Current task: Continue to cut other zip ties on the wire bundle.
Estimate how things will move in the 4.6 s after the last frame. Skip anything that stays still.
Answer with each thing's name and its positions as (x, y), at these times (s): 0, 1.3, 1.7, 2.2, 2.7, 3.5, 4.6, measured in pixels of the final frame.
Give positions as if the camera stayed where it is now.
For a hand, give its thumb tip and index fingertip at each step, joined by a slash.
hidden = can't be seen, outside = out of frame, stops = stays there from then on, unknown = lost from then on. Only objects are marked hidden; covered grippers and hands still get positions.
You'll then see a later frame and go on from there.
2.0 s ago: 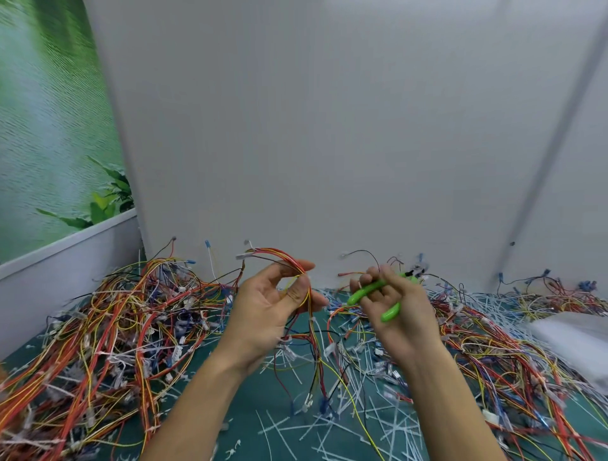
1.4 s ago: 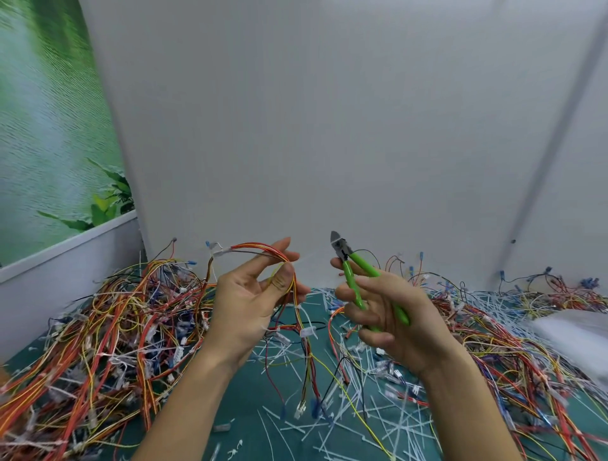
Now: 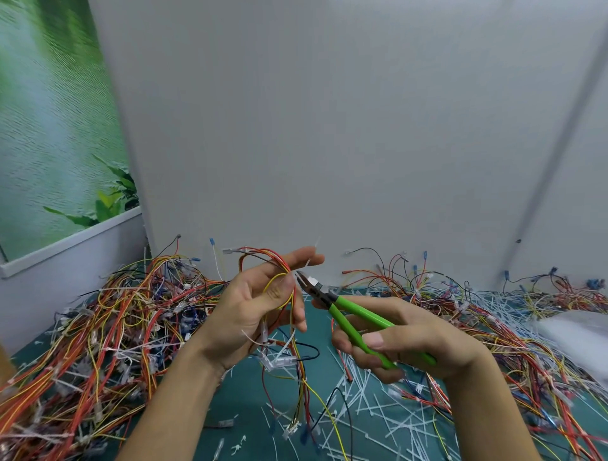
multicolored wire bundle: (291, 297) (295, 300) (293, 302) (293, 304) (292, 304) (292, 307) (291, 310)
green-handled wire cutters: (351, 314) (341, 302) (341, 304) stops
left hand: (297, 278)/(317, 255) (303, 278)/(308, 285) (303, 280)/(308, 290) (303, 287)/(304, 298) (304, 286)/(305, 298) (305, 286)/(308, 301) (304, 289)/(305, 297)
right hand: (344, 350)/(322, 330) (329, 320)/(327, 332) (327, 319)/(331, 334) (332, 325)/(332, 335) (328, 323)/(334, 332) (327, 325)/(337, 339) (331, 321)/(314, 315)

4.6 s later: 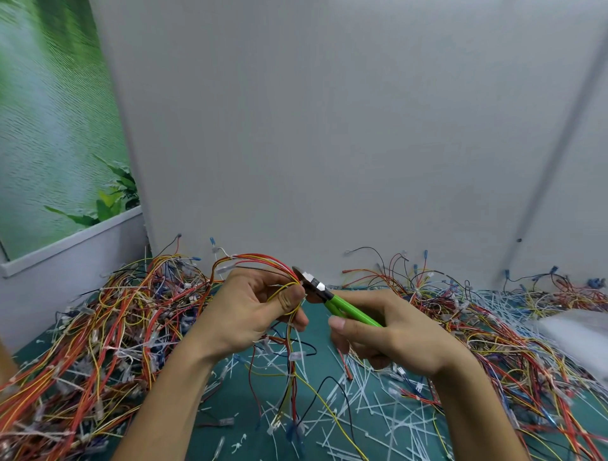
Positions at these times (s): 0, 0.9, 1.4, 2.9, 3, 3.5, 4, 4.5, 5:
right hand: (330, 320)/(313, 313) (332, 325)/(336, 338) (330, 323)/(324, 324) (333, 326)/(314, 311) (333, 326)/(314, 313) (333, 327)/(318, 315) (332, 330)/(318, 319) (332, 337)/(314, 321) (333, 336)/(315, 322)

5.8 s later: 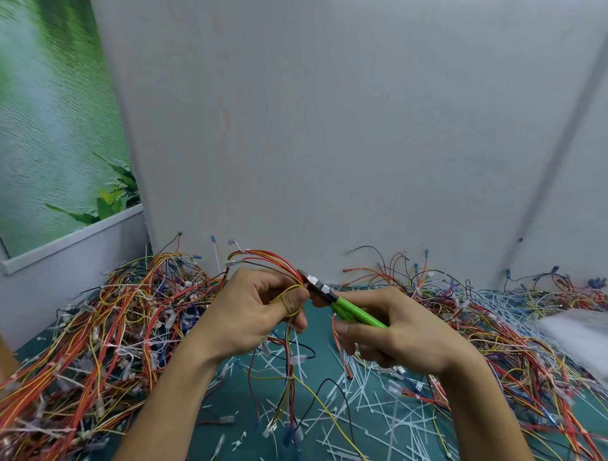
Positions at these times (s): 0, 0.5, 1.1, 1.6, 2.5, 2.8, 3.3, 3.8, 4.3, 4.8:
right hand: (335, 323)/(320, 314) (336, 323)/(320, 315) (334, 328)/(320, 318) (336, 332)/(320, 320) (334, 329)/(319, 318) (336, 345)/(319, 323) (334, 345)/(315, 320) (331, 338)/(316, 322) (330, 332)/(321, 326) (329, 331)/(320, 325)

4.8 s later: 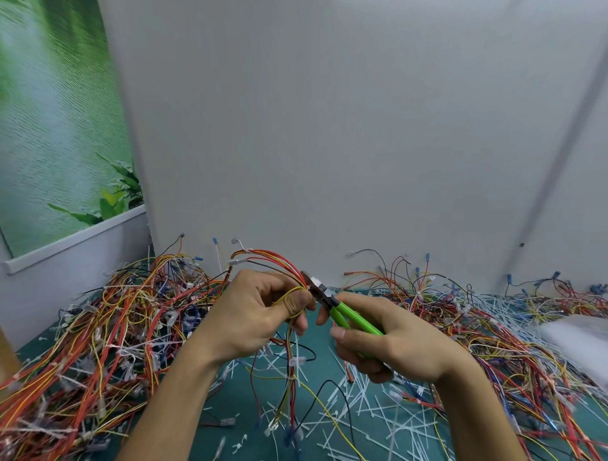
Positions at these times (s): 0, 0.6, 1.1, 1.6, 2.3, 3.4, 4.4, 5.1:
multicolored wire bundle: (292, 312) (293, 313) (296, 312) (300, 304) (293, 294) (293, 293) (302, 294) (306, 296)
green-handled wire cutters: (346, 315) (348, 315) (353, 319) (348, 317) (344, 318) (343, 315) (347, 285) (351, 277)
left hand: (309, 291)/(311, 304) (311, 293)/(313, 306) (315, 292)/(315, 304) (316, 282)/(310, 308) (302, 267)/(298, 297) (298, 269)/(302, 287) (292, 259)/(310, 264) (284, 254)/(308, 264)
right hand: (331, 334)/(322, 328) (333, 333)/(325, 326) (341, 337)/(323, 322) (328, 321)/(321, 325) (329, 326)/(310, 325) (323, 323)/(312, 319) (320, 309)/(320, 277) (328, 291)/(331, 271)

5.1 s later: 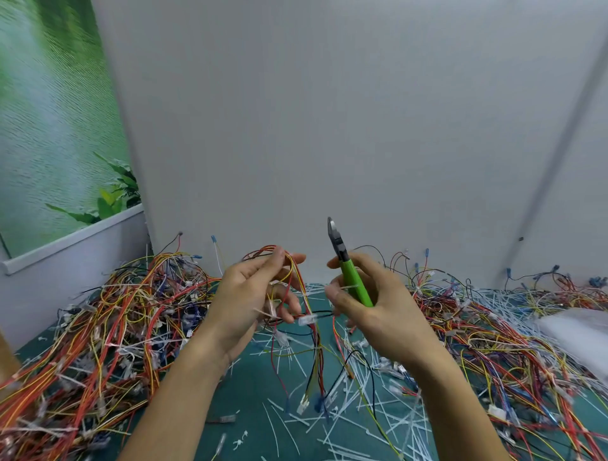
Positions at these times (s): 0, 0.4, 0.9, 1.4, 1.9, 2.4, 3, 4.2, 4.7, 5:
multicolored wire bundle: (304, 293) (321, 294) (329, 301) (325, 302) (324, 302) (337, 298) (338, 310) (313, 302) (306, 302) (308, 300)
green-handled wire cutters: (350, 273) (362, 262) (363, 265) (361, 264) (368, 267) (385, 262) (385, 260) (360, 321) (352, 319) (356, 289)
left hand: (282, 250)/(306, 261) (292, 251)/(312, 253) (334, 301)/(330, 292) (326, 291)/(323, 284) (326, 293)/(322, 289) (325, 294)/(330, 283) (336, 315)/(352, 292) (310, 294)/(325, 260) (302, 291)/(315, 260) (305, 299)/(317, 255)
right hand: (327, 288)/(329, 268) (336, 274)/(337, 255) (336, 273)/(337, 252) (329, 273)/(336, 252) (328, 280)/(345, 256) (347, 269)/(362, 248) (346, 268)/(362, 247) (346, 340)/(334, 335) (337, 330)/(331, 333) (334, 299)/(334, 304)

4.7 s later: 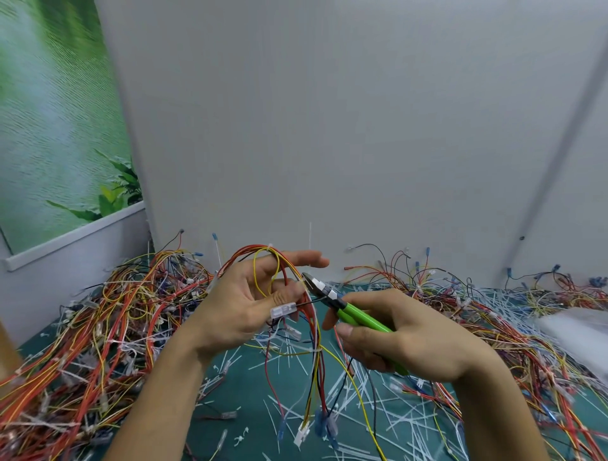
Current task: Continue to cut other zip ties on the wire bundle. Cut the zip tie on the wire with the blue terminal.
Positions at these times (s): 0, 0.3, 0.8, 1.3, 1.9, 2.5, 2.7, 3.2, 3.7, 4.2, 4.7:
multicolored wire bundle: (308, 299) (309, 298) (308, 300) (315, 300) (320, 300) (322, 298) (322, 298) (335, 302) (350, 293) (328, 297) (332, 300)
green-handled wire cutters: (353, 317) (358, 287) (368, 263) (349, 268) (353, 271) (356, 268) (354, 267) (360, 269) (378, 264) (375, 259) (358, 267)
left hand: (303, 288)/(317, 258) (307, 296)/(319, 253) (304, 288)/(312, 236) (313, 295)/(326, 259) (311, 281)/(323, 272) (312, 278)/(325, 270) (311, 278)/(324, 268) (304, 264)/(326, 272) (334, 302)/(331, 284) (305, 281)/(314, 291) (316, 281)/(318, 292)
right hand: (339, 327)/(332, 330) (335, 296)/(335, 301) (340, 284)/(341, 263) (314, 281)/(320, 267) (322, 290)/(322, 265) (323, 289)/(324, 259) (323, 282)/(322, 260) (328, 290)/(329, 264) (353, 261)/(352, 246) (337, 278)/(348, 246) (325, 279)/(328, 267)

